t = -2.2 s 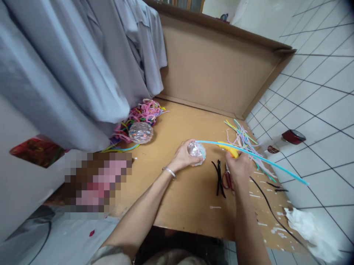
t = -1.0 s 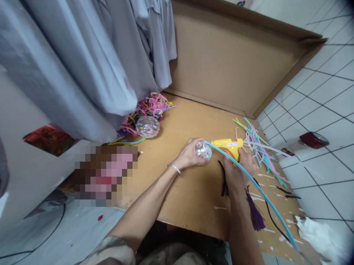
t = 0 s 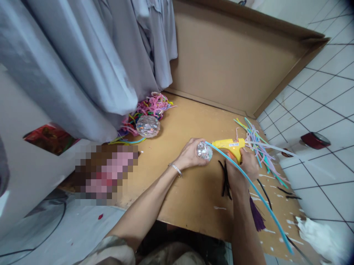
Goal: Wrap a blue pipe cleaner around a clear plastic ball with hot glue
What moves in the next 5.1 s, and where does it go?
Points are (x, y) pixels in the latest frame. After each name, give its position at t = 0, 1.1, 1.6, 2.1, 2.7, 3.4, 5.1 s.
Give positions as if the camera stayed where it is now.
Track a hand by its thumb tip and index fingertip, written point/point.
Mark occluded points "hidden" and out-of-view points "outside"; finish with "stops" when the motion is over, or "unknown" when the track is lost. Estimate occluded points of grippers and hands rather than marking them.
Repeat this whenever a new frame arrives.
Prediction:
long blue pipe cleaner: (254, 186) (255, 186) (258, 179) (256, 183) (255, 193) (243, 200) (231, 204)
yellow hot glue gun: (230, 146) (230, 146) (231, 150) (233, 155) (238, 159) stops
right hand: (229, 153)/(239, 148) (228, 153)/(237, 149) (230, 156)/(232, 157) (231, 156)/(237, 157) (219, 153)/(215, 152) (215, 158)/(209, 155) unknown

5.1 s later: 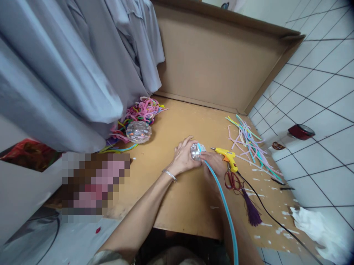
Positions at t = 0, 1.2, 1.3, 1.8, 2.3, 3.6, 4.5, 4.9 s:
long blue pipe cleaner: (226, 202) (225, 203) (224, 203) (224, 203) (225, 203) (175, 115) (220, 129) (227, 115)
left hand: (199, 163)/(198, 144) (200, 161)/(199, 136) (200, 162)/(199, 137) (202, 161)/(200, 144) (201, 166)/(200, 145) (201, 156)/(194, 142) stops

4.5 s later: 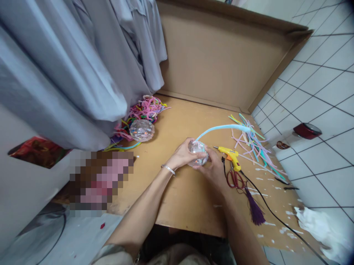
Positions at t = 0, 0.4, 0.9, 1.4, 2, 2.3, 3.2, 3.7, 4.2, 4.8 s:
long blue pipe cleaner: (224, 127) (231, 114) (248, 151) (256, 183) (256, 190) (256, 190) (197, 95) (238, 140) (221, 134) (235, 186)
yellow hot glue gun: (231, 155) (231, 155) (231, 155) (231, 155) (231, 155) (231, 155) (228, 152) (232, 149) (225, 144) (227, 144)
left hand: (205, 155)/(196, 142) (204, 156)/(196, 142) (204, 157)/(197, 141) (208, 161)/(203, 145) (208, 163)/(206, 147) (208, 163)/(205, 141) (202, 150)/(193, 139) (203, 152)/(195, 140) (206, 155)/(198, 142) (207, 161)/(201, 143)
right hand: (195, 164)/(202, 148) (194, 165)/(202, 148) (208, 158)/(205, 148) (213, 154)/(209, 151) (213, 155)/(207, 151) (213, 155)/(207, 152) (225, 154)/(232, 154) (230, 152)/(238, 154) (224, 149)/(232, 145) (225, 150)/(233, 146)

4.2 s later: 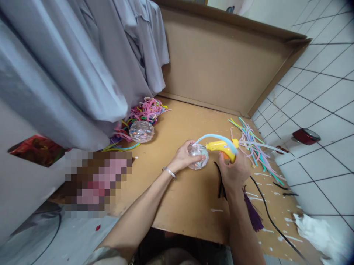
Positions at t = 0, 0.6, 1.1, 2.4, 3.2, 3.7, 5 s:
long blue pipe cleaner: (220, 138) (233, 191) (242, 188) (252, 181) (239, 192) (239, 194) (247, 185)
left hand: (204, 158)/(197, 144) (205, 164)/(200, 146) stops

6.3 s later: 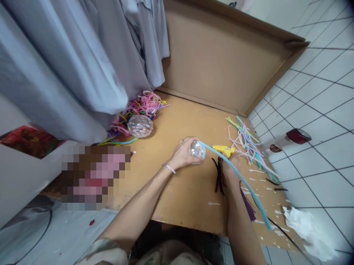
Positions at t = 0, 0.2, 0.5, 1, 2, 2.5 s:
long blue pipe cleaner: (241, 177) (249, 170) (235, 186) (229, 184) (230, 191) (231, 191)
right hand: (225, 151)/(227, 155) (223, 152)/(226, 153) (206, 152)/(207, 143) (207, 151)/(203, 150) (204, 157)/(200, 154) (205, 158)/(201, 155)

